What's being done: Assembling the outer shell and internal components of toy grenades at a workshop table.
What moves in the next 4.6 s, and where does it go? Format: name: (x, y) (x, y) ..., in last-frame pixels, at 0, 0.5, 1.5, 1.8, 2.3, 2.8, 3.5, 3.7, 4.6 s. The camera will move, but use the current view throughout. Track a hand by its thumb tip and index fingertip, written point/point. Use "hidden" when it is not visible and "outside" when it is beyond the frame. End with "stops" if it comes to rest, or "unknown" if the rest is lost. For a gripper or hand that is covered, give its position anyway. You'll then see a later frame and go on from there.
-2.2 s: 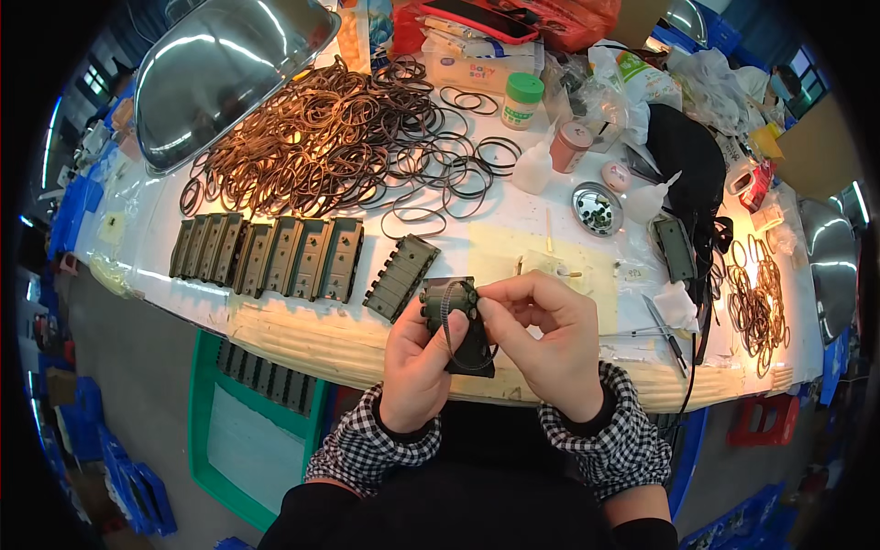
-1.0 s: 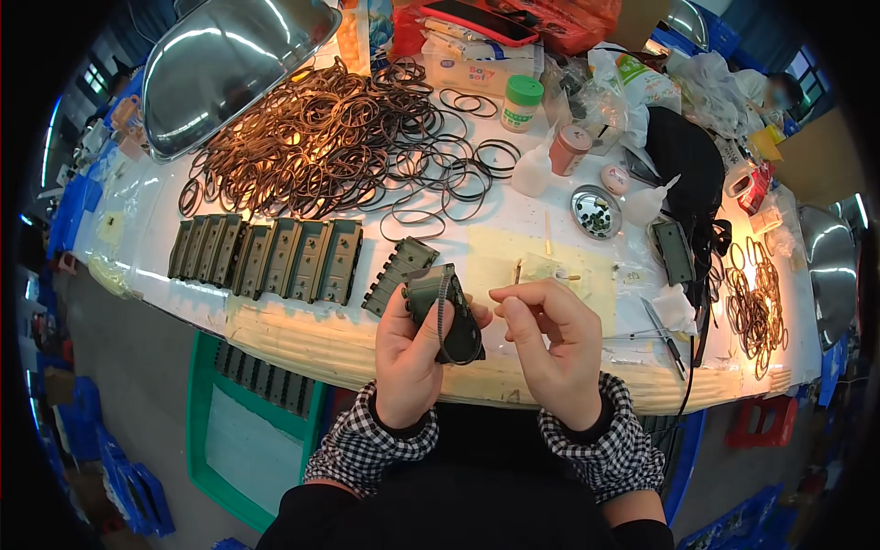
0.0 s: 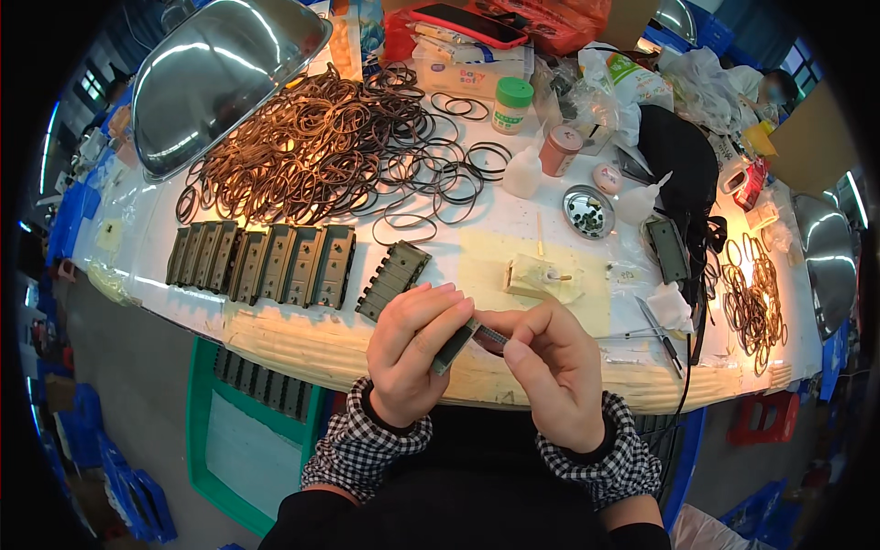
dark green plastic toy chassis: (454, 344) (438, 319) (452, 337) (460, 340) (451, 336) (448, 321) (451, 327) (450, 328) (448, 335)
black rubber track band: (490, 340) (436, 335) (478, 326) (487, 333) (478, 325) (452, 335) (448, 339) (447, 340) (476, 332)
left hand: (455, 330)/(467, 300) (432, 323)/(446, 292) (447, 326)/(463, 292) (453, 328)/(470, 294) (455, 324)/(466, 291) (448, 324)/(469, 287) (441, 327)/(470, 291) (441, 329)/(470, 293) (469, 334)/(470, 305)
right hand: (510, 343)/(513, 347) (477, 368)/(488, 334) (485, 334)/(486, 330) (498, 324)/(496, 328) (489, 336)/(491, 329) (489, 328)/(483, 300) (495, 340)/(484, 310) (495, 340)/(484, 313) (476, 354)/(490, 352)

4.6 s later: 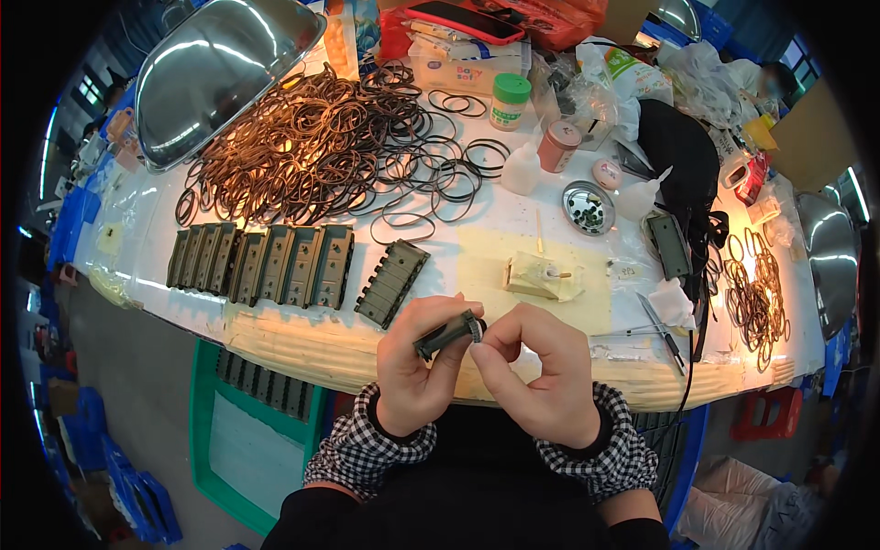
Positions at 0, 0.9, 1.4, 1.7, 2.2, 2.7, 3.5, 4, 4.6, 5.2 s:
dark green plastic toy chassis: (448, 334) (437, 332) (440, 336) (440, 331) (447, 333) (441, 335) (434, 335) (431, 332) (425, 333) (422, 331)
black rubber track band: (476, 331) (463, 349) (452, 355) (453, 355) (452, 354) (448, 360) (450, 358) (456, 350) (452, 351) (437, 350)
left hand: (469, 333)/(470, 304) (441, 335)/(462, 318) (426, 328)/(455, 321) (425, 318)/(451, 317) (431, 317)/(459, 313) (437, 324)/(449, 328) (423, 328)/(433, 320) (433, 333)/(436, 321) (428, 341)/(431, 325) (404, 323)/(415, 316)
right hand: (476, 354)/(490, 352) (460, 359)/(478, 358) (449, 369)/(470, 365) (477, 346)/(478, 323) (486, 358)/(468, 318) (483, 362)/(464, 329) (455, 376)/(456, 329) (457, 359)/(470, 355) (454, 364)/(467, 361) (448, 391)/(459, 369)

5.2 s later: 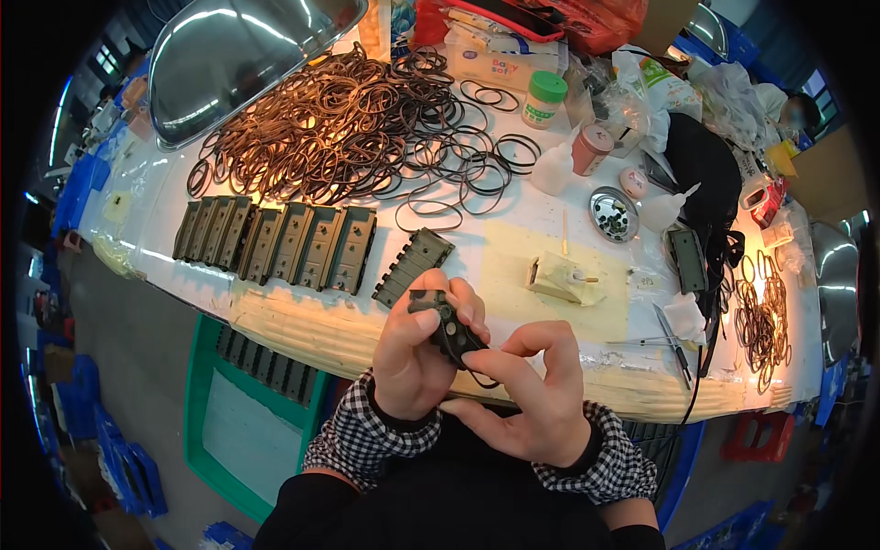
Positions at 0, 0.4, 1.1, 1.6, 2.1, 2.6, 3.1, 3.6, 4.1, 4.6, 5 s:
black rubber track band: (461, 345) (468, 332) (462, 314) (460, 309) (461, 308) (457, 309) (455, 310) (454, 303) (454, 303) (465, 321) (470, 324)
left hand: (430, 315)/(440, 308) (416, 290)/(436, 281) (421, 272)/(443, 267) (417, 266)/(440, 256) (413, 265)/(434, 257) (413, 269)/(436, 258) (409, 269)/(431, 256) (401, 277)/(424, 263) (412, 277)/(426, 266) (438, 308)/(440, 297) (460, 331)/(456, 305)
right hand: (467, 388)/(482, 366) (498, 381)/(506, 368) (502, 371)/(498, 357) (497, 366)/(499, 353) (505, 371)/(502, 355) (497, 369)/(499, 361) (486, 372)/(495, 348) (486, 349)/(499, 338) (487, 350)/(498, 335) (489, 354)/(498, 338) (477, 344)/(493, 334)

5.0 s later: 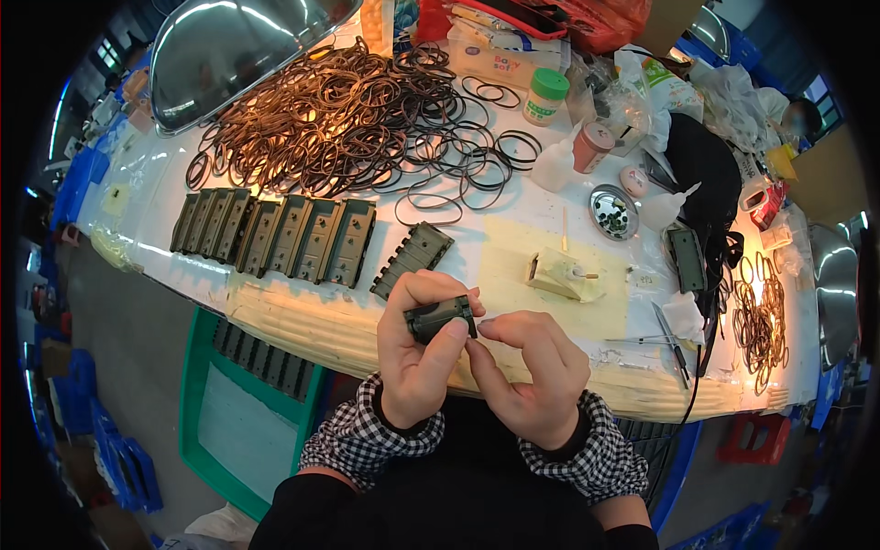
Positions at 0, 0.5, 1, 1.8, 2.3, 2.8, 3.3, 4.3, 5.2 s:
dark green plastic toy chassis: (440, 319) (443, 322) (441, 322) (457, 325) (451, 323) (457, 322) (464, 322) (480, 310) (513, 338)
black rubber track band: (469, 319) (471, 317) (468, 319) (466, 329) (463, 327) (486, 313) (491, 314) (506, 319) (514, 343)
left hand: (459, 327)/(455, 300) (466, 324)/(461, 303) (463, 325)/(454, 310) (440, 314)/(450, 309) (439, 319)/(448, 305) (488, 330)/(479, 308) (493, 332)/(487, 308) (491, 324)/(493, 302) (495, 296)/(500, 317)
right hand: (475, 340)/(492, 330) (474, 337)/(491, 331) (472, 342)/(492, 339) (475, 362)/(481, 354) (491, 343)/(499, 332) (486, 341)/(496, 312) (487, 341)/(499, 316) (500, 342)/(519, 319) (593, 285)/(599, 274)

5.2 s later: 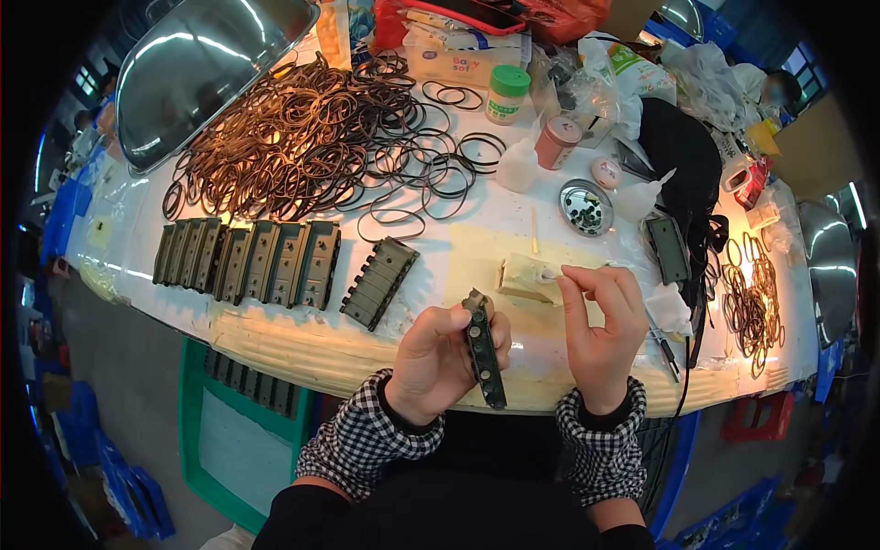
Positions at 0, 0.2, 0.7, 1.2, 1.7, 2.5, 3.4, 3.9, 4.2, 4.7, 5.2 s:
dark green plastic toy chassis: (483, 349) (481, 347) (475, 352) (481, 356) (484, 359) (493, 365) (488, 365) (489, 367) (489, 365) (457, 341) (444, 334)
black rubber track band: (484, 353) (483, 352) (476, 356) (482, 360) (485, 363) (494, 369) (489, 369) (490, 371) (490, 369) (460, 346) (448, 337)
thin glue applicator stick: (555, 276) (554, 276) (551, 274) (551, 276) (550, 315) (524, 320) (531, 322) (523, 321) (528, 320) (557, 273) (557, 273)
metal tweezers: (656, 334) (656, 334) (656, 334) (656, 334) (656, 334) (656, 334) (656, 334) (656, 334) (656, 334) (656, 334) (616, 351)
left hand: (460, 307)/(469, 328) (462, 309)/(471, 327) (449, 310)/(462, 327) (457, 314)/(469, 333) (463, 318)/(480, 336) (474, 317)/(506, 339) (470, 323)/(480, 343) (468, 326)/(506, 335) (469, 320)/(486, 343) (428, 314)/(447, 311) (416, 300)/(434, 308)
right hand: (566, 286)/(571, 274) (567, 284)/(572, 274) (559, 283)/(568, 276) (555, 283)/(564, 276) (576, 307)/(583, 302) (552, 308)/(545, 303) (567, 306)/(561, 299) (553, 307)/(543, 301) (568, 297)/(554, 294) (580, 266)/(588, 261) (633, 352)/(639, 338)

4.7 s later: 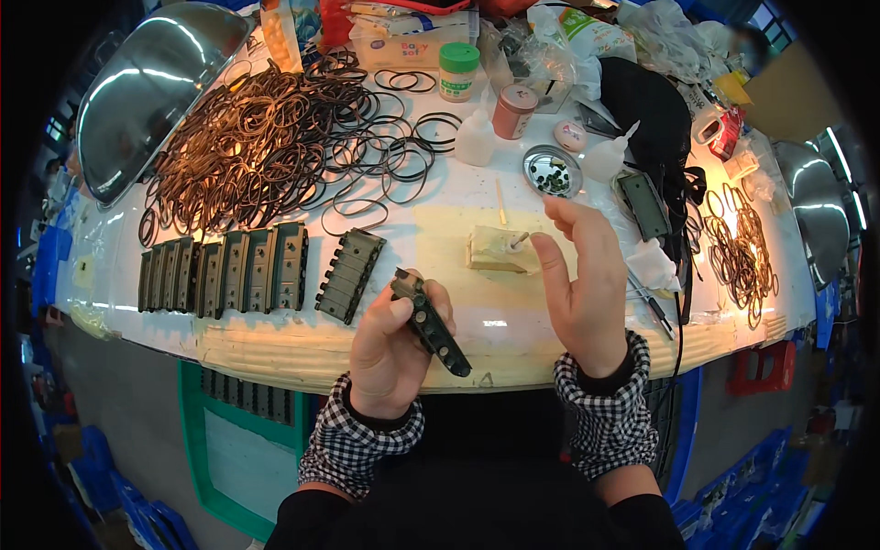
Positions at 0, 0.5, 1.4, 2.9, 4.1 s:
dark green plastic toy chassis: (430, 323) (417, 318) (414, 312) (380, 300) (432, 296)
black rubber track band: (435, 327) (421, 321) (417, 315) (407, 298) (436, 297)
metal tweezers: (643, 293) (601, 315) (461, 322) (488, 315) (569, 261)
left hand: (396, 299)/(418, 294) (383, 287)/(404, 293) (372, 289)/(401, 285) (406, 316)/(387, 290) (443, 305)/(420, 292)
right hand: (547, 231)/(555, 224) (621, 314)/(624, 299) (432, 327)/(437, 289) (465, 322)/(474, 298) (547, 234)/(552, 221)

